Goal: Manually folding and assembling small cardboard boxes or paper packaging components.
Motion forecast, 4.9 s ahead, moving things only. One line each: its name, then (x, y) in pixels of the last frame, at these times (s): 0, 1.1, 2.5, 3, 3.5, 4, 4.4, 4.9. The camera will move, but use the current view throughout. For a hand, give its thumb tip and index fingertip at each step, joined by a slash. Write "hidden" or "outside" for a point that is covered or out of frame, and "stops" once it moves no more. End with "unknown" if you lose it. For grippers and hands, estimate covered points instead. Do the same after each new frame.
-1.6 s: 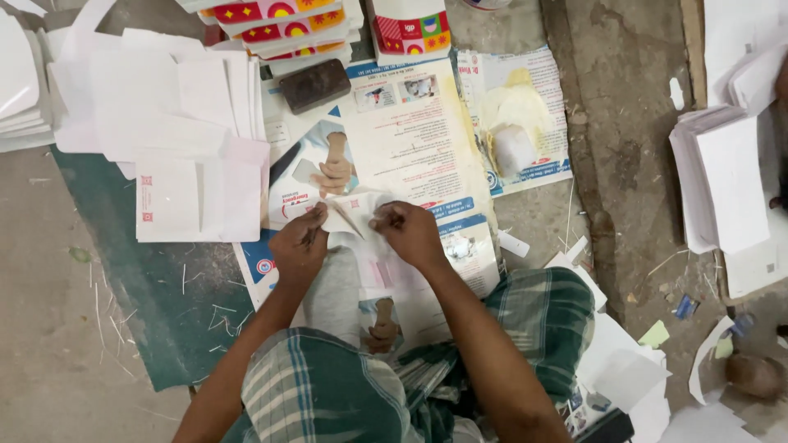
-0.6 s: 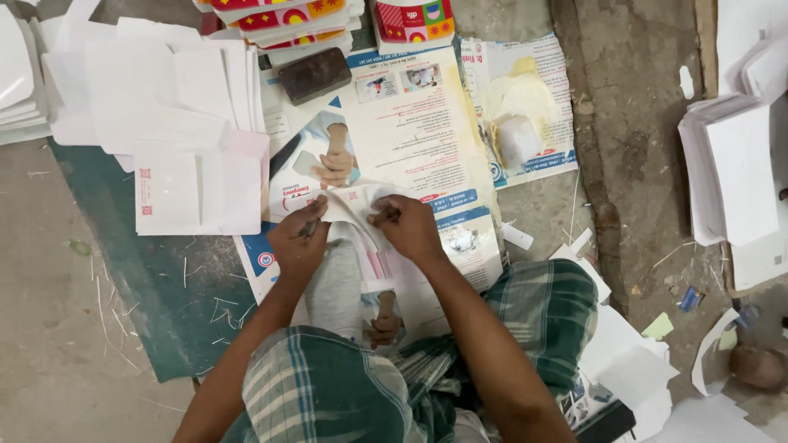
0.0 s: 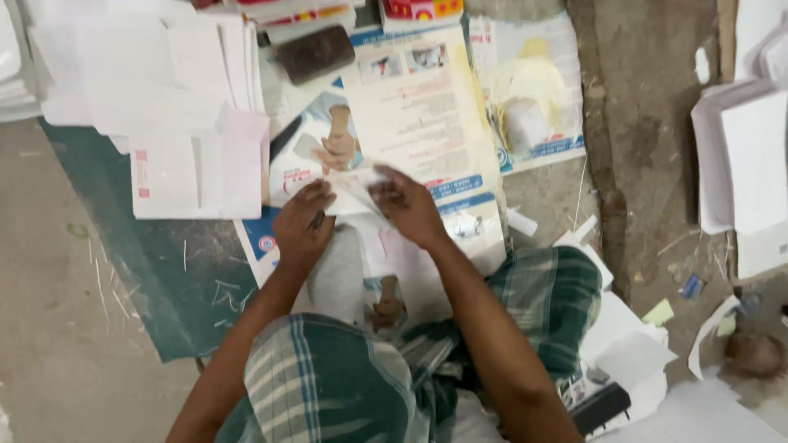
stack of white paper packaging blanks: (364, 209) (361, 213) (359, 213) (357, 220) (382, 233) (390, 231) (392, 214) (392, 214)
stack of white paper packaging blanks: (197, 170) (197, 170) (197, 170) (197, 170) (197, 170) (197, 170) (203, 174) (179, 145)
left hand: (326, 212)/(329, 197) (330, 218)/(330, 207) (328, 213)/(323, 205) (325, 211)/(307, 195) (375, 223)/(369, 175) (392, 213)/(385, 146) (198, 184)/(172, 171) (194, 181)/(160, 166)
right hand: (380, 200)/(380, 179) (376, 207)/(377, 190) (378, 200)/(375, 186) (371, 216)/(371, 193) (419, 246)/(423, 242) (402, 243)/(432, 213) (298, 199)/(314, 159) (211, 158)/(226, 157)

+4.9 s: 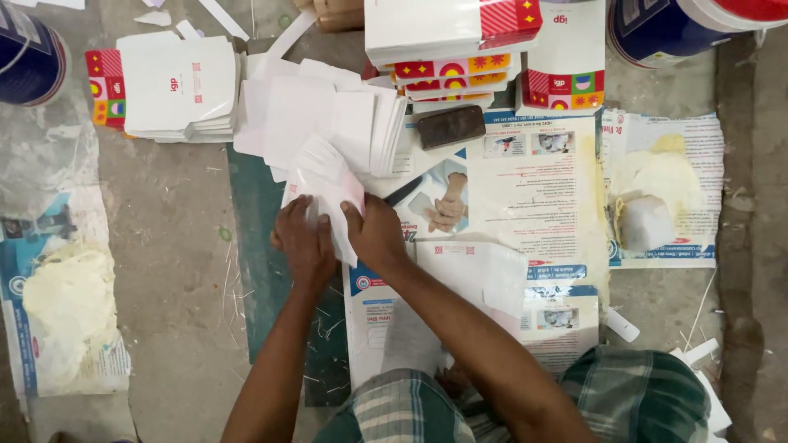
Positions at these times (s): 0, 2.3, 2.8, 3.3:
stack of white paper packaging blanks: (325, 191) hidden hidden (477, 281)
right hand: (345, 205)/(355, 204) (500, 294)/(491, 285) (493, 296)/(492, 277) (506, 277)/(500, 256)

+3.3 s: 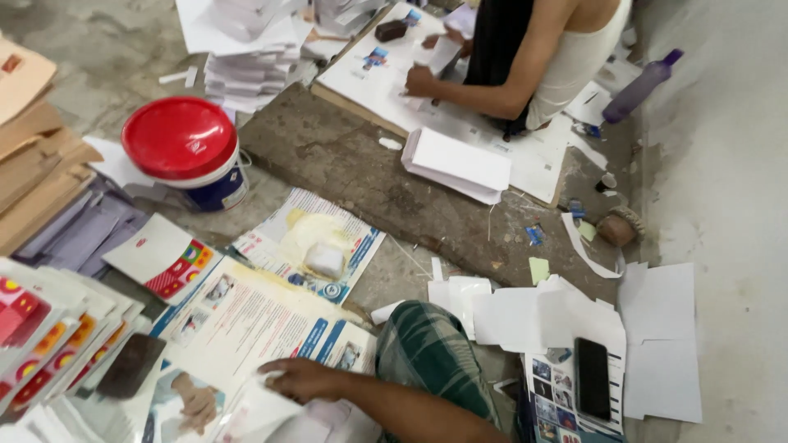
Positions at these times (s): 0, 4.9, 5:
right hand: (269, 388)/(261, 379) (277, 393)/(273, 387) (280, 398)/(279, 390)

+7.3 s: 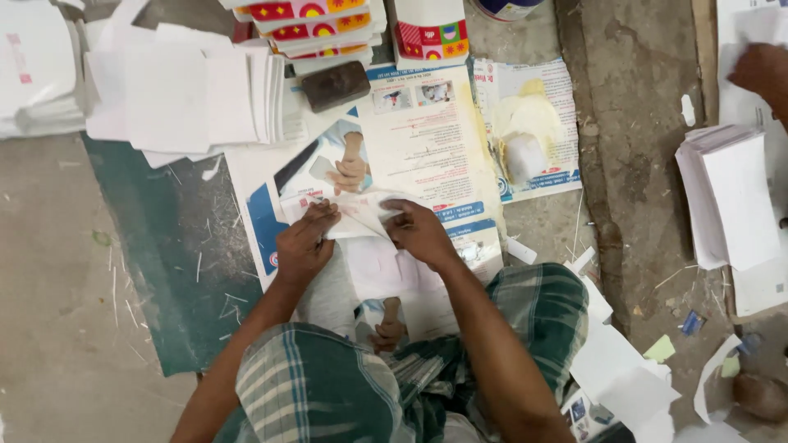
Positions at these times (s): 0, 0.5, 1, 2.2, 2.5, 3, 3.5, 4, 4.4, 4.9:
stack of white paper packaging blanks: (357, 217) (352, 222) (351, 216) (348, 223) (349, 225) (346, 223) (347, 226) (354, 224) (347, 224) (341, 228)
left hand: (325, 234)/(337, 215) (325, 240)/(330, 221) (325, 232)/(328, 215) (332, 238)/(327, 221) (325, 231)/(321, 214) (326, 241)/(325, 225) (333, 241)/(325, 227) (336, 242)/(333, 209) (325, 250)/(322, 233) (321, 242)/(318, 224)
right hand: (387, 231)/(385, 213) (394, 219)/(393, 206) (387, 230)/(385, 223) (390, 219)/(385, 204) (384, 217)/(387, 194) (379, 234)/(384, 225) (378, 229)/(370, 210) (374, 229)/(380, 200) (373, 221)/(371, 193) (370, 227)/(376, 216)

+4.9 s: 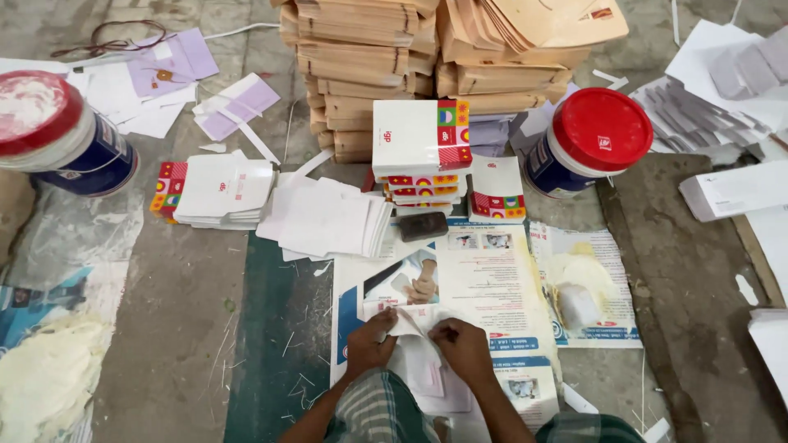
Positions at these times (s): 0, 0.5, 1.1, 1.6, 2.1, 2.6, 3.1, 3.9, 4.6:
left hand: (395, 336)/(397, 319) (401, 333)/(405, 314) (393, 352)/(398, 326) (402, 330)/(398, 314) (395, 339)/(400, 327) (398, 339)/(395, 321) (404, 335)/(402, 318) (401, 328)/(395, 315) (400, 330)/(393, 318)
right hand: (438, 331)/(444, 324) (446, 330)/(445, 309) (434, 333)/(443, 320) (441, 324)/(440, 310) (433, 317)/(436, 309) (442, 324)/(442, 311) (437, 324)/(439, 315) (441, 322)/(440, 305) (438, 326)/(439, 313)

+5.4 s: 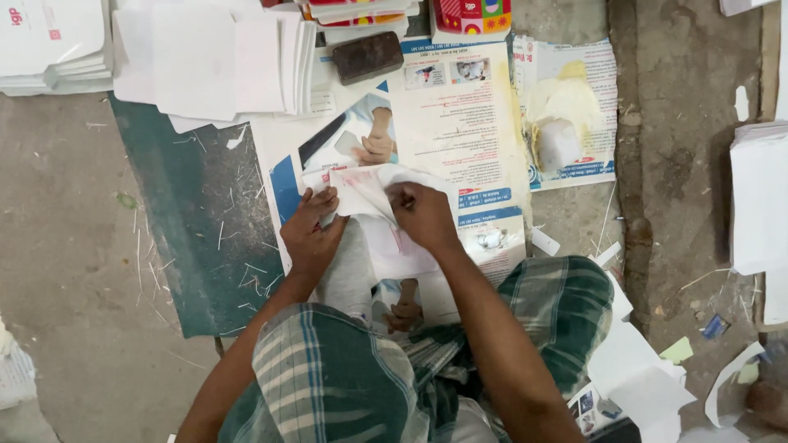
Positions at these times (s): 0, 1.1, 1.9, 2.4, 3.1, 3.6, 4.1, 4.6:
stack of white paper packaging blanks: (372, 197) (368, 194) (366, 193) (375, 202) (396, 203) (413, 200) (420, 197) (391, 201)
left hand: (345, 213)/(334, 202) (342, 211)/(333, 203) (341, 208)/(325, 196) (375, 207)/(355, 160) (394, 214)/(377, 160) (403, 220)/(380, 165) (403, 236)/(399, 190) (346, 234)/(357, 181)
right hand: (395, 203)/(393, 189) (392, 192)/(391, 172) (388, 201)/(385, 183) (379, 187)/(384, 171) (422, 189)/(433, 154) (427, 229)/(440, 225) (438, 214)/(448, 209) (418, 230)/(421, 192)

